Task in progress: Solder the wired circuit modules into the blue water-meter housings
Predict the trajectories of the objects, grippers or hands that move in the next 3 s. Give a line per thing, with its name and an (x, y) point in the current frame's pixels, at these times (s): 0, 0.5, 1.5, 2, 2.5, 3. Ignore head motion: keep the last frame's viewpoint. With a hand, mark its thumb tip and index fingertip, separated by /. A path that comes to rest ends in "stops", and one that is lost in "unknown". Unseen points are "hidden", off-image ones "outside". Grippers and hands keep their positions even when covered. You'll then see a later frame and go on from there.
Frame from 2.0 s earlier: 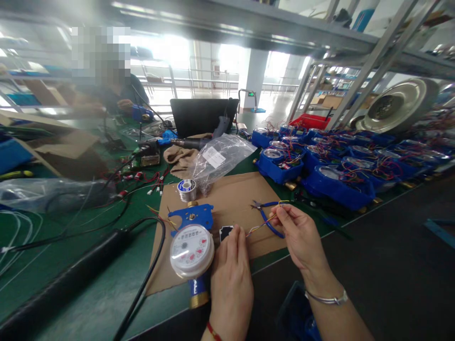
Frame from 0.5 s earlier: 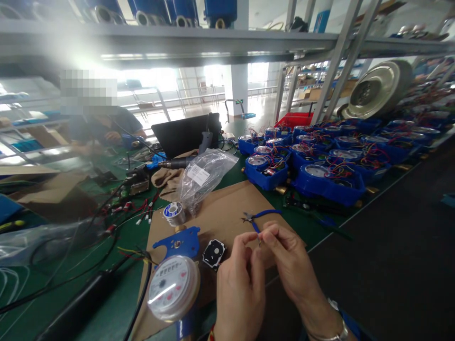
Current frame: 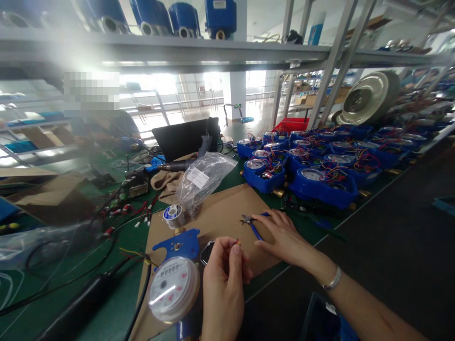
blue-handled wire cutters: (253, 224) (265, 266) (272, 279) (272, 279) (261, 280) (310, 231)
left hand: (239, 241)/(240, 247) (235, 247)/(235, 254) (248, 260)/(252, 272) (248, 260)/(252, 271) (243, 255)/(247, 271) (239, 254)/(243, 267)
right hand: (258, 240)/(252, 217) (278, 281)/(262, 264) (270, 286)/(271, 304) (272, 289)/(267, 300) (268, 287)/(254, 285) (314, 240)/(309, 255)

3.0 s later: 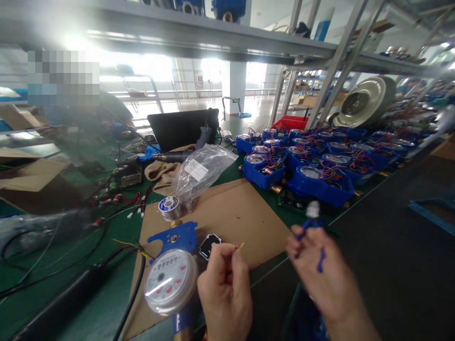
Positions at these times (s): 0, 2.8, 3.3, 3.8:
blue-handled wire cutters: (313, 227) hidden (288, 251) hidden
left hand: (241, 249)/(245, 262) (244, 253)/(250, 265) (242, 249)/(245, 253) (233, 249)/(234, 245)

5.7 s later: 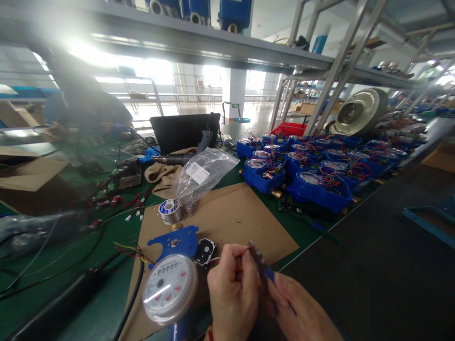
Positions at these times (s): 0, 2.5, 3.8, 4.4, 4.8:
blue-handled wire cutters: (265, 268) (274, 282) (261, 267) (287, 255) (289, 262)
left hand: (248, 253)/(250, 262) (252, 258)/(257, 257) (246, 254)/(251, 265) (252, 274)/(252, 258) unknown
right hand: (287, 266)/(277, 289) (274, 296)/(261, 287) (279, 267)/(269, 275) (292, 270)/(277, 263) (293, 278)/(279, 266)

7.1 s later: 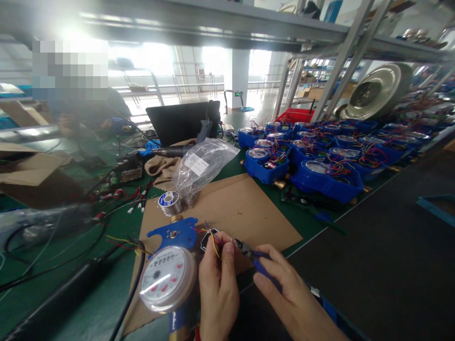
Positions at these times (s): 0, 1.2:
blue-handled wire cutters: (255, 258) (260, 266)
left hand: (230, 241)/(234, 245) (236, 249)/(241, 258)
right hand: (253, 272)/(247, 271) (262, 273)/(260, 290)

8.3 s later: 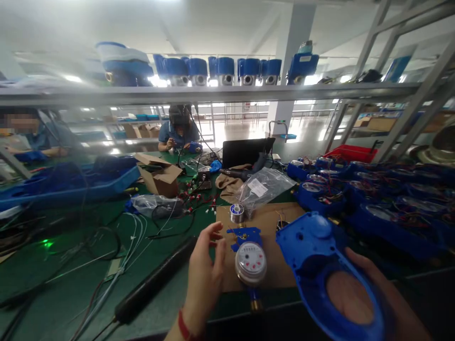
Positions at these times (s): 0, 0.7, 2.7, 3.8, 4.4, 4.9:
blue plastic water-meter housing: (327, 275) (254, 220) (234, 236) (237, 237) (235, 240) (234, 244)
left hand: (246, 247)/(249, 234) (239, 228)/(243, 227) unknown
right hand: (328, 242)/(311, 251) (247, 203)/(240, 217) (231, 228)/(241, 212) (243, 224)/(249, 211) (244, 227)/(248, 213) (246, 235)/(241, 219)

